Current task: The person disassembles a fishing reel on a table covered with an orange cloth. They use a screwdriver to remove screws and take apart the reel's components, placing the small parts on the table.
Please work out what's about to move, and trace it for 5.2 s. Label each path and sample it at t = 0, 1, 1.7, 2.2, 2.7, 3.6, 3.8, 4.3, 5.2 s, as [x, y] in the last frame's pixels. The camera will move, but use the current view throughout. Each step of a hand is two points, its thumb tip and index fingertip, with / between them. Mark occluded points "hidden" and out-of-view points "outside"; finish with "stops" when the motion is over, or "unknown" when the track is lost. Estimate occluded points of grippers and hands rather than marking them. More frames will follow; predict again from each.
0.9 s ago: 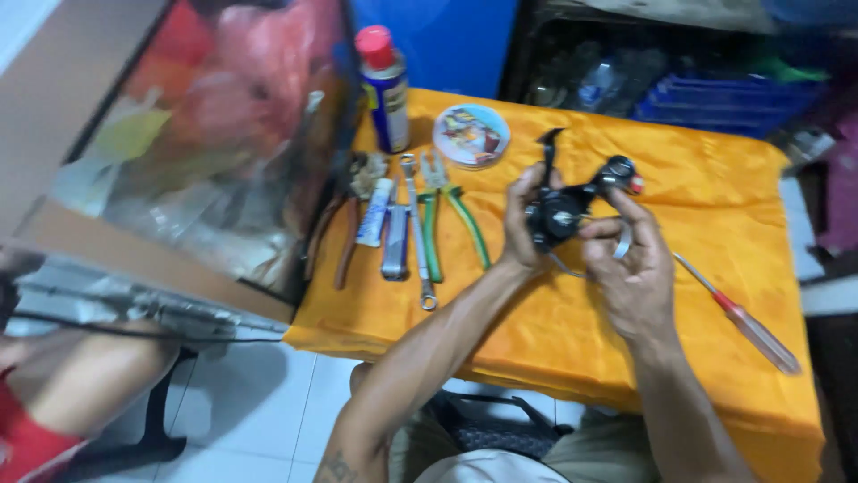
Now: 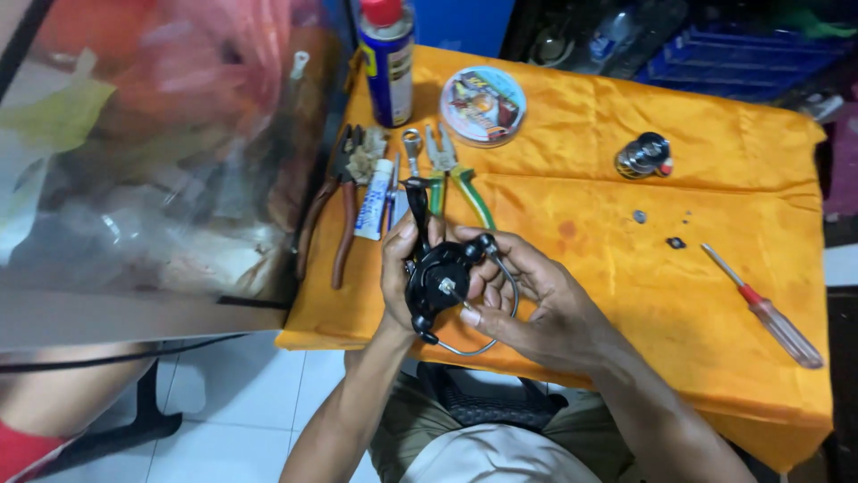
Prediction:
black fishing reel body: [441, 278] [594, 247] [581, 241] [581, 244] [587, 246] [585, 230] [582, 232] [567, 237] [570, 238]
left hand: [412, 226]/[432, 246] [613, 193]/[630, 222] [581, 190]/[604, 220] [582, 188]/[599, 211] [586, 181]/[603, 226] [564, 193]/[572, 197] [558, 192]/[569, 200] [547, 191]/[561, 200] [561, 197]/[568, 206]
right hand: [463, 318]/[465, 243] [619, 269]/[632, 221] [603, 270]/[610, 212] [615, 254]/[604, 213] [611, 257]/[626, 198] [613, 289]/[622, 265] [613, 294]/[626, 271] [576, 315]/[590, 288] [602, 261]/[608, 248]

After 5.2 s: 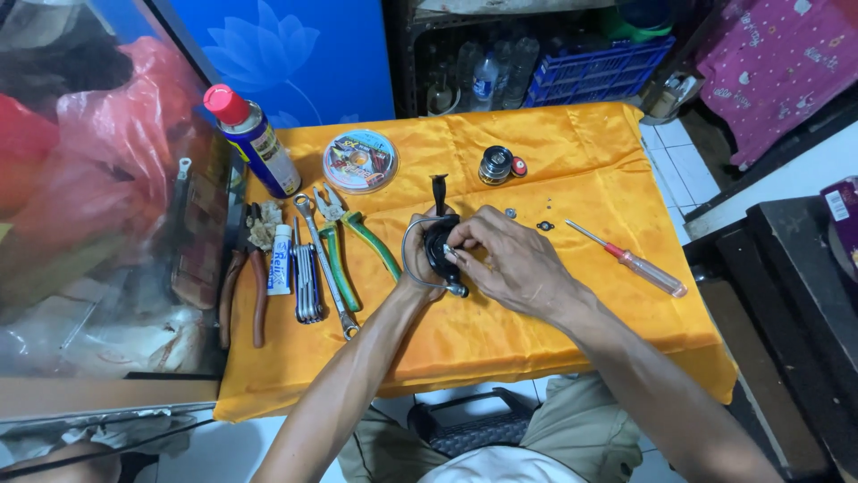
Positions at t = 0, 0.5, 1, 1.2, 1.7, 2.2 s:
black fishing reel body: [441, 246] [443, 244] [436, 248] [441, 250] [444, 258] [467, 247]
left hand: [434, 215]/[444, 222] [430, 206]/[448, 216] [430, 216]/[447, 223] [434, 218]/[449, 224] [433, 233]/[444, 223] [436, 218]/[439, 206]
right hand: [454, 255]/[456, 244] [453, 257]/[453, 223] [453, 279]/[447, 232] [462, 271]/[465, 216] [462, 307]/[451, 229] [522, 220]/[465, 227]

